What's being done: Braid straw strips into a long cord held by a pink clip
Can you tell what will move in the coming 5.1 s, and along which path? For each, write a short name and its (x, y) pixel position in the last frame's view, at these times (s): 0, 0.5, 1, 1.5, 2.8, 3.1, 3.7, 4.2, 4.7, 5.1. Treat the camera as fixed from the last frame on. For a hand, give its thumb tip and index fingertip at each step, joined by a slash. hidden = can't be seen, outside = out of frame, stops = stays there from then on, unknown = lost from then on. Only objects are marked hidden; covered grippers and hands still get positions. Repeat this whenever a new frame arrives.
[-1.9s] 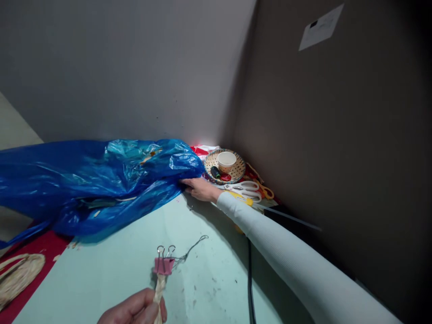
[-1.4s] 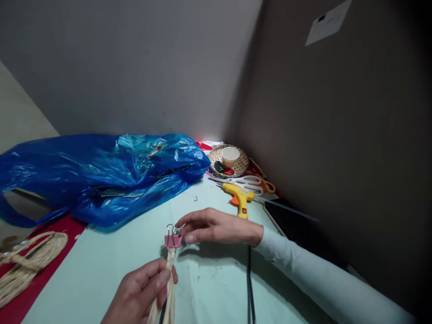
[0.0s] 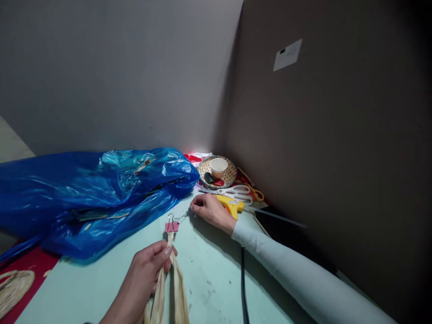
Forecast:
bundle of straw strips: (168, 274) (169, 277) (168, 276) (167, 278) (164, 280) (168, 277) (166, 275) (166, 284) (166, 289) (167, 303)
pink binder clip with wire: (172, 227) (174, 229) (174, 229) (173, 228) (171, 228) (174, 229) (177, 228) (176, 236) (178, 236) (179, 241)
left hand: (178, 242)/(172, 261) (181, 247)/(175, 261) (180, 246)/(174, 260) (178, 246)/(174, 259) (176, 246)/(171, 259) (178, 244)/(170, 263) (180, 243)/(171, 265) (180, 253)/(169, 278) (183, 253)/(172, 277) (188, 263)/(181, 276)
right hand: (194, 208)/(191, 212) (187, 217)/(191, 220) (189, 229)/(187, 236) (190, 229)/(187, 225) (191, 219)/(195, 214) (185, 212)/(186, 215) (180, 208)/(184, 210) (196, 219)/(192, 225) (192, 207)/(191, 210) (193, 245)/(191, 243)

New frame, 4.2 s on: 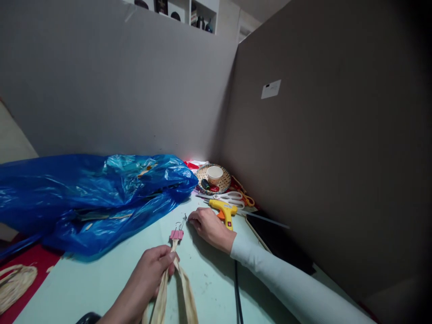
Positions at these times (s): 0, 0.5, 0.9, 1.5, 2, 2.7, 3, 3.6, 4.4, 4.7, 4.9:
bundle of straw strips: (169, 274) (169, 279) (170, 290) (179, 299) (184, 297) (183, 279) (191, 294) (197, 282) (190, 263) (184, 282) (185, 284)
pink binder clip with wire: (177, 234) (177, 234) (181, 236) (187, 236) stops
left hand: (182, 248)/(171, 270) (184, 247)/(174, 270) (189, 255)/(181, 269) (192, 259)/(187, 267) (179, 255)/(177, 271) (189, 315)/(201, 291) (195, 276)/(189, 294) (198, 258)/(190, 270) (195, 255)/(194, 270) (198, 259)/(192, 275) (199, 262)/(193, 273)
right hand: (194, 220)/(191, 226) (190, 210)/(189, 213) (192, 241)/(190, 240) (186, 253)/(190, 270) (187, 259)/(191, 268) (193, 262)/(190, 275) (192, 260)/(191, 275) (194, 257)/(192, 270) (189, 301)/(179, 288) (192, 259)/(190, 256) (190, 262)/(192, 274)

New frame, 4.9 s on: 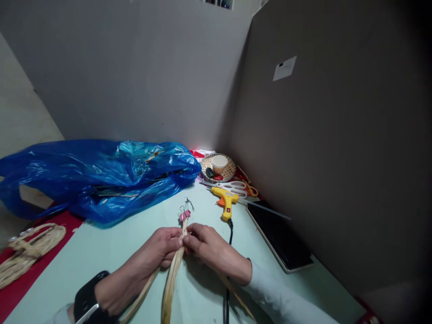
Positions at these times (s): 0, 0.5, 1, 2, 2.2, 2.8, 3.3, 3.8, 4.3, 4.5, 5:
bundle of straw strips: (180, 254) (185, 257) (187, 241) (188, 241) (190, 247) (186, 245) (182, 252) (186, 251) (186, 248) (185, 249) (188, 245)
left hand: (193, 237)/(187, 247) (185, 238)/(181, 255) (182, 266)/(194, 257) (194, 233)/(189, 247) (192, 234)/(184, 253) (193, 236)/(191, 247) (196, 242)/(189, 247) (185, 241)/(181, 260) (179, 282)/(195, 262) (179, 285)/(195, 267) (196, 240)/(193, 248)
right hand: (185, 237)/(186, 247) (191, 238)/(193, 247) (192, 240)/(190, 248) (190, 241)/(190, 237) (195, 242)/(194, 244) (187, 279)/(180, 273) (186, 244)/(188, 248) (188, 242)/(192, 253) (193, 247)/(192, 256) (191, 249)/(191, 255) (191, 247)/(187, 251)

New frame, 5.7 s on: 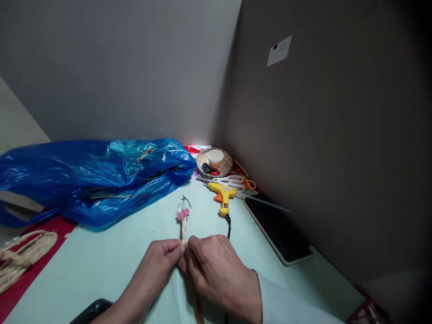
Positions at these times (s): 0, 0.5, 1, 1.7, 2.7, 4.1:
bundle of straw strips: (184, 243) (180, 247) (182, 254) (185, 248) (185, 247) (181, 251)
left hand: (193, 242)/(183, 268) (190, 243)/(185, 264) (195, 250)/(190, 251) (189, 266)/(188, 284) (194, 245)/(192, 250) unknown
right hand: (191, 255)/(193, 264) (187, 245)/(188, 248) (182, 246)/(190, 264) (191, 251)/(194, 270) (188, 251)/(184, 275) (185, 249)/(190, 268)

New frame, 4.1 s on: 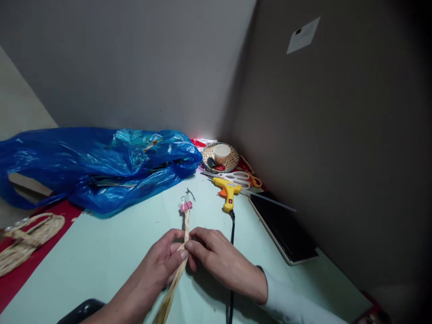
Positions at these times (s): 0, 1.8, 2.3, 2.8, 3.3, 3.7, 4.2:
bundle of straw strips: (186, 243) (190, 248) (187, 252) (187, 243) stops
right hand: (189, 241)/(194, 260) (188, 251)/(189, 255) (195, 251)/(196, 265) (190, 272)/(192, 274) (189, 255)/(192, 258) (185, 251)/(187, 262) (189, 249)/(189, 268)

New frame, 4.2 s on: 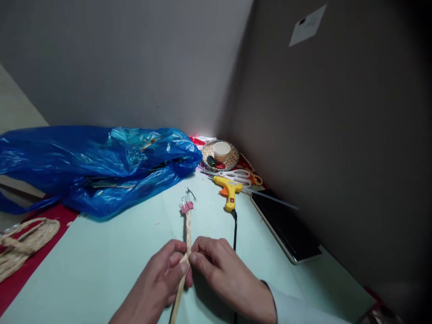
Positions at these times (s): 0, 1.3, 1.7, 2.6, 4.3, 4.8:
bundle of straw strips: (188, 248) (189, 237) (191, 236) (192, 256) (192, 244) (192, 247)
right hand: (192, 252)/(193, 273) (201, 276)/(184, 249) (195, 264)/(190, 253) (185, 249)/(181, 224) (199, 257)/(191, 262) (198, 261)/(192, 263)

